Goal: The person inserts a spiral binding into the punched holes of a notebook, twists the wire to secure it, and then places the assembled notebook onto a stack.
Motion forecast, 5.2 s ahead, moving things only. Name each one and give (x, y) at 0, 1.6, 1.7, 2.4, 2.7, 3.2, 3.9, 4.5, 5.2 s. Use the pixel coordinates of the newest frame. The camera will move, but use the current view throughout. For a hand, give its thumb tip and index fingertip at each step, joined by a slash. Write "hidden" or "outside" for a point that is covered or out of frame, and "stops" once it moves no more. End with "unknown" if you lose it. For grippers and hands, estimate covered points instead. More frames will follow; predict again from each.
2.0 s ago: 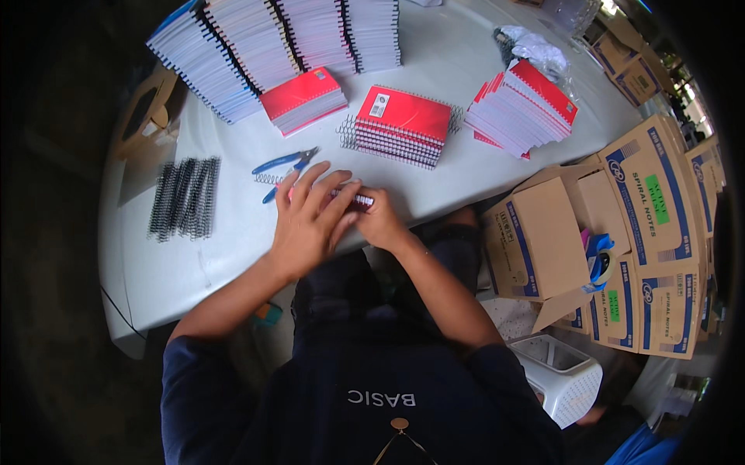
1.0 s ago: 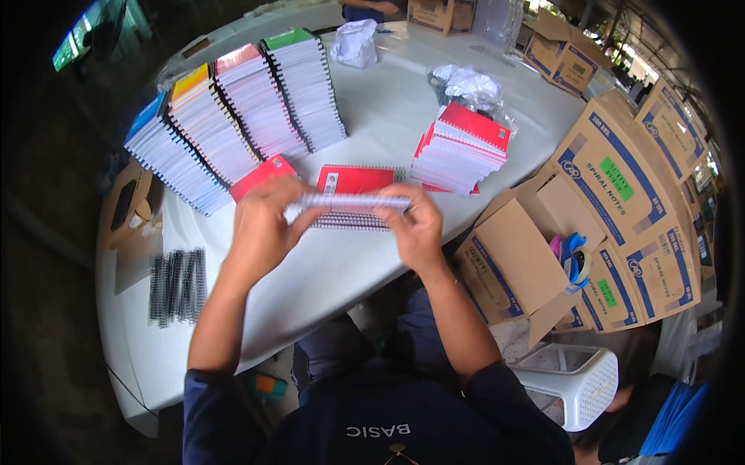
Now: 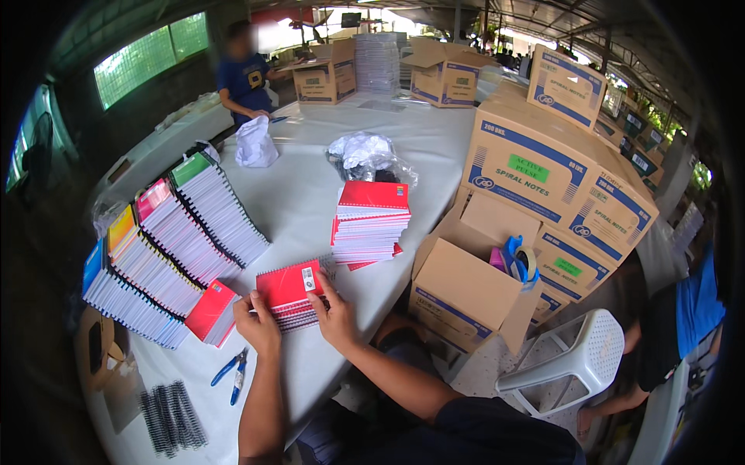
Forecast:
red notebook: (211, 309) (211, 309) (211, 309) (206, 324) (260, 357) (265, 371) (268, 368) (266, 369) (279, 359)
black spiral coil: hidden hidden hidden hidden hidden hidden hidden (201, 400) (223, 382)
left hand: (251, 293)/(255, 300) (238, 297)/(231, 297) (230, 296)/(219, 296) (208, 355)/(209, 345) (226, 378)/(214, 359) (234, 389)/(225, 375) (171, 390)/(171, 392) (207, 390)/(210, 398) (227, 368)/(235, 382)
right hand: (309, 296)/(321, 270) (309, 301)/(310, 285) (310, 301)/(312, 284) (275, 371)/(257, 350) (277, 362)/(267, 351) (283, 374)/(266, 363) (282, 371)/(264, 361) (282, 371)/(264, 360) (287, 357)/(276, 347)

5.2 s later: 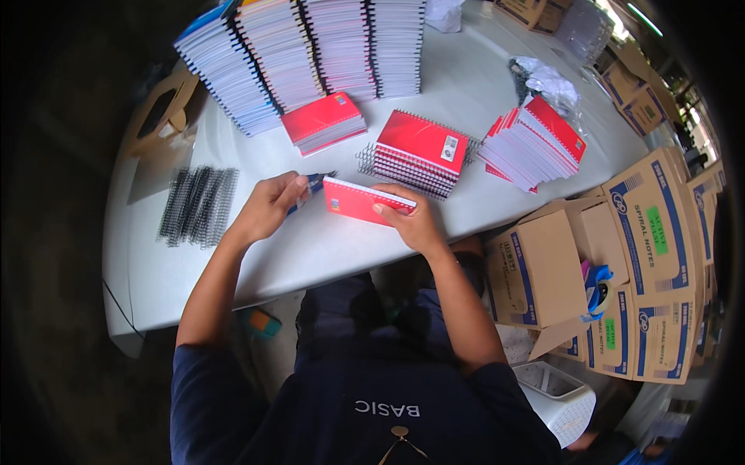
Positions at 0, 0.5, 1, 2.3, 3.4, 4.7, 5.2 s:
red notebook: (367, 202) (368, 206) (354, 210) (334, 247) (344, 258) (362, 227) (351, 234)
black spiral coil: (291, 192) (298, 184) (311, 194) (297, 226) (315, 240) (339, 216) (333, 217)
left hand: (307, 180)/(303, 199) (321, 187)/(317, 178) (321, 204)/(317, 192) (336, 273)/(299, 213) (351, 272)/(305, 208) (380, 238)/(383, 224) (367, 233)/(371, 224)
right hand: (378, 206)/(373, 190) (378, 212)/(371, 194) (366, 220)/(360, 201) (349, 254)/(338, 231) (342, 263)/(332, 240) (351, 235)/(349, 222) (339, 244)/(338, 237)

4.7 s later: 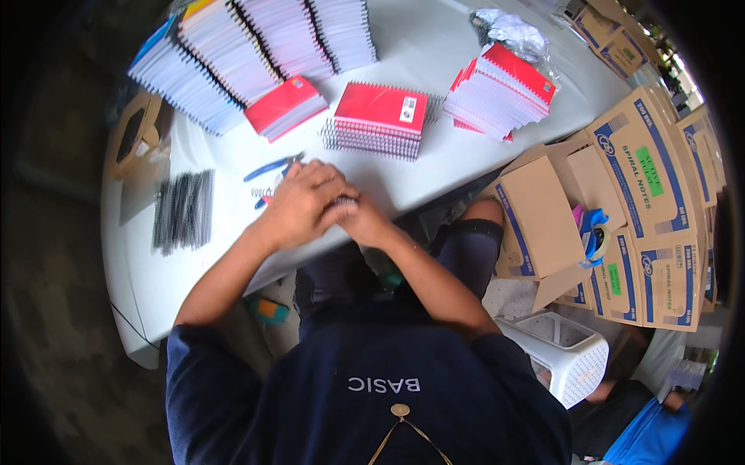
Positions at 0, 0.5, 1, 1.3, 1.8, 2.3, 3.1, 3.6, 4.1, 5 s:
red notebook: (332, 202) (322, 211) (314, 215) (382, 139) (382, 106) stops
red notebook: (282, 105) (282, 105) (282, 105) (282, 105) (282, 105) (282, 105) (290, 106) (254, 116) (320, 206) (317, 205)
black spiral coil: (303, 196) (298, 200) (294, 203) (370, 132) (376, 126) stops
left hand: (347, 210)/(347, 196) (335, 207)/(336, 198) (305, 213)/(296, 199) (323, 134)/(334, 115) (354, 127)/(343, 92) (301, 97)/(290, 88) (276, 126)/(276, 113) (239, 142)/(246, 133) (296, 208)/(290, 189) (176, 184)/(179, 187)
right hand: (323, 212)/(319, 200) (313, 223)/(312, 216) (327, 212)/(322, 196) (413, 156)/(408, 131) (427, 145)/(442, 110) (418, 138)/(448, 111) (379, 364)/(325, 352) (357, 321)/(324, 285) (336, 215)/(328, 201) (324, 209)/(312, 193)

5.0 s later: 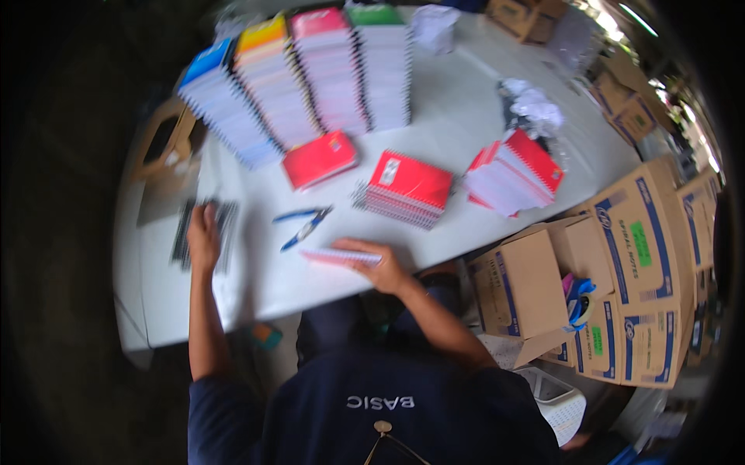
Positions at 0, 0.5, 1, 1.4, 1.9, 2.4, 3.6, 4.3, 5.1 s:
red notebook: (341, 257) (347, 250) (345, 255) (332, 263) (325, 278) (333, 273) (341, 274) (345, 262) (417, 178)
black spiral coil: (209, 221) (291, 242) (296, 241) (287, 243) (284, 259) (304, 254) (317, 267) (322, 261) hidden
left hand: (212, 209)/(213, 210) (294, 240)/(293, 250) (303, 249)/(303, 232) (327, 296)/(308, 250) (316, 287)/(274, 243) (341, 320)/(314, 264) (354, 282)/(358, 269) (363, 271)/(365, 259) (416, 191)/(415, 170)
right hand: (347, 262)/(338, 246) (355, 255)/(349, 240) (356, 263)/(347, 246) (342, 272)/(334, 253) (341, 287)/(324, 270) (340, 285)/(329, 265) (340, 280)/(337, 272) (345, 270)/(341, 265) (460, 194)/(464, 178)

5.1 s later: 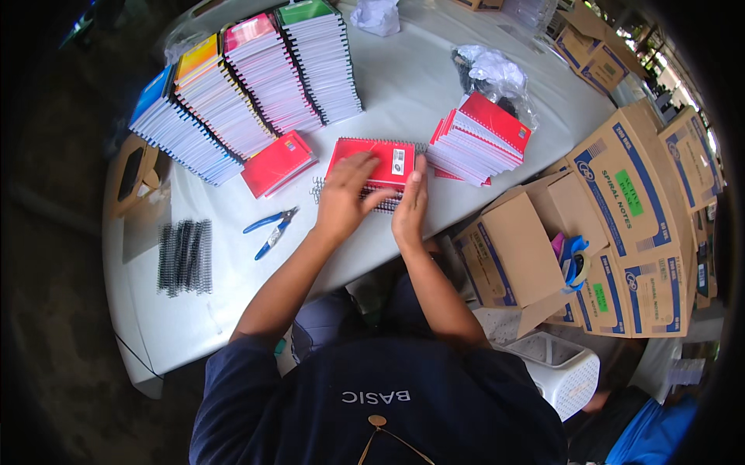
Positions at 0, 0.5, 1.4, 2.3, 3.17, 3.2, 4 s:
red notebook: (276, 163) (276, 163) (314, 245) (314, 249) (338, 232) stops
black spiral coil: hidden hidden hidden (180, 250) (268, 236) (269, 234) (254, 251)
left hand: (373, 176)/(367, 155) (308, 152)/(297, 145) (298, 256)/(294, 241) (184, 242)/(181, 247) (276, 225)/(280, 246) (275, 224)/(280, 246) (279, 208)/(279, 234)
right hand: (419, 170)/(423, 153) (399, 189)/(424, 175) (325, 255)/(317, 241) (328, 255)/(315, 240) (341, 240)/(335, 224) stops

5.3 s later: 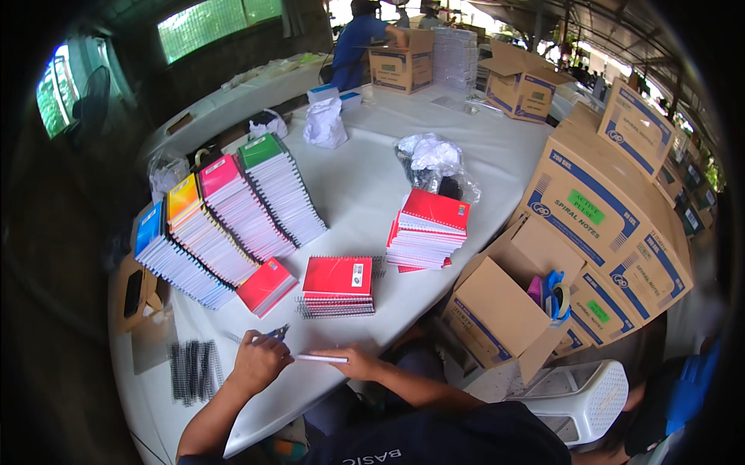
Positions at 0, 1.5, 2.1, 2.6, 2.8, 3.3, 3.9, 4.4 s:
red notebook: (320, 359) (313, 377) (311, 370) (315, 362) (317, 363) (318, 361) (312, 366) (314, 377)
black spiral coil: (256, 346) (277, 366) (263, 372) (273, 361) (273, 362) (267, 355) (274, 353) (262, 359)
left hand: (288, 363)/(282, 352) (312, 387)/(265, 362) (297, 379)/(293, 370) (280, 366)/(274, 361) (277, 365)/(273, 362) (273, 357)/(272, 360) (329, 406)/(303, 368) (317, 374)/(269, 339)
right hand: (328, 363)/(312, 351) (318, 383)/(307, 370) (322, 374)/(309, 364) (326, 365)/(317, 355) (328, 363)/(318, 354) (327, 362)/(318, 352) (322, 373)/(312, 360) (317, 380)/(303, 369)

